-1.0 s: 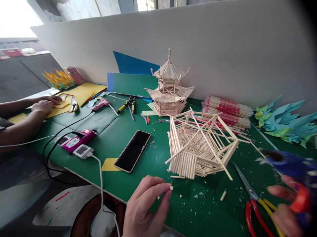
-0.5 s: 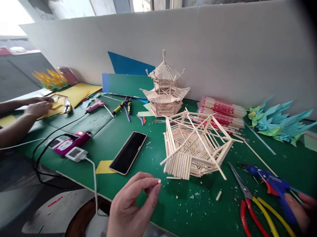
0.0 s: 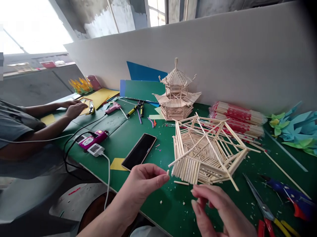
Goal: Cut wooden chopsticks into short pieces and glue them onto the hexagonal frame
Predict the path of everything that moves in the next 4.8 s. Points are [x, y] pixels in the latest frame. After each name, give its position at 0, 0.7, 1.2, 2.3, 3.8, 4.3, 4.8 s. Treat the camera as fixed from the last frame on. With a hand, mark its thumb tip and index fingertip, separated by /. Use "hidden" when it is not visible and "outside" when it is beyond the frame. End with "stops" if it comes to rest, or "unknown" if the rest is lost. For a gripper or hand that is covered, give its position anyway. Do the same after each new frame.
left hand: [173, 175]/[169, 180] [175, 173]/[170, 176] [178, 168]/[171, 172] [177, 169]/[172, 177] [172, 167]/[170, 176] [176, 168]/[170, 177] [176, 167]/[170, 176]

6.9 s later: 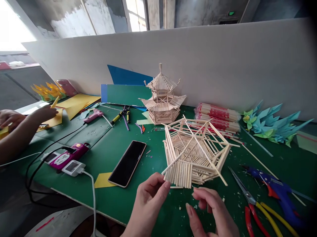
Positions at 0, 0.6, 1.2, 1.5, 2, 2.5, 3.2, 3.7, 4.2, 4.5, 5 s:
short wooden chopstick piece: [222, 201] [222, 201] [222, 201] [222, 201] [222, 201] [222, 201] [222, 201] [222, 201] [222, 201] [222, 201] [217, 207]
left hand: [172, 181]/[170, 187] [169, 177]/[169, 189] [171, 179]/[170, 187] [160, 179]/[165, 180] [178, 221]/[182, 221] [216, 225]/[214, 235] [232, 216]/[226, 228] unknown

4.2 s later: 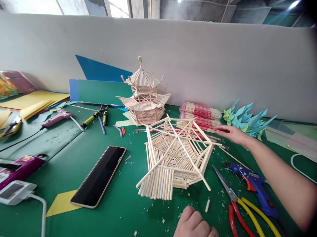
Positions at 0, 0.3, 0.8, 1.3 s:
short wooden chopstick piece: [208, 205] [208, 205] [203, 214] [197, 226]
left hand: [216, 220]/[211, 235] [208, 226]/[212, 224] outside outside
right hand: [216, 131]/[214, 129] [221, 164]/[219, 165] [208, 204]/[208, 211] [199, 222]/[196, 224]

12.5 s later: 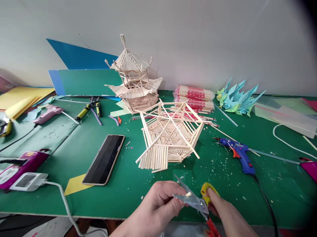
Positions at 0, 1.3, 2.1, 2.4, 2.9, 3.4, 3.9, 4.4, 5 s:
scissors with red and yellow handles: [202, 206] [202, 205] [201, 204] [199, 201] [199, 198] [197, 196] [196, 193] [195, 193] [192, 185]
short wooden chopstick piece: [188, 196] [189, 193] [188, 192] [186, 189] [184, 185] [181, 185] [179, 181] [178, 178] [177, 173]
left hand: [188, 198]/[192, 213] [187, 196]/[189, 213] [190, 199]/[186, 215] [184, 196]/[187, 209] [185, 192]/[189, 204] [179, 186]/[177, 204] [179, 186]/[179, 199] [177, 181]/[172, 194] [177, 179]/[179, 189]
right hand: [202, 234]/[196, 192] [203, 229]/[195, 198] [203, 229]/[195, 194] [201, 222]/[194, 198] [208, 225]/[199, 191] unknown

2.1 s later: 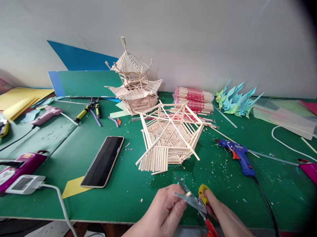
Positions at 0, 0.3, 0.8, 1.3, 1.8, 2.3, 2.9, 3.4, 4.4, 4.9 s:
scissors with red and yellow handles: [201, 207] [200, 204] [199, 201] [198, 198] [196, 195] [196, 195] [192, 188] [196, 194] [193, 195] [194, 192]
short wooden chopstick piece: [188, 194] [186, 191] [184, 187] [181, 187] [179, 184] [178, 181] [177, 175] [179, 179] [175, 185] [177, 182]
left hand: [190, 201]/[187, 218] [184, 198]/[187, 212] [185, 195]/[189, 207] [179, 189]/[177, 207] [179, 189]/[179, 201] [177, 183]/[172, 196] [177, 181]/[179, 191] [177, 182]/[177, 197] [173, 189]/[174, 201] [176, 184]/[178, 201]
right hand: [203, 233]/[195, 197] [202, 225]/[194, 200] [209, 228]/[199, 193] unknown

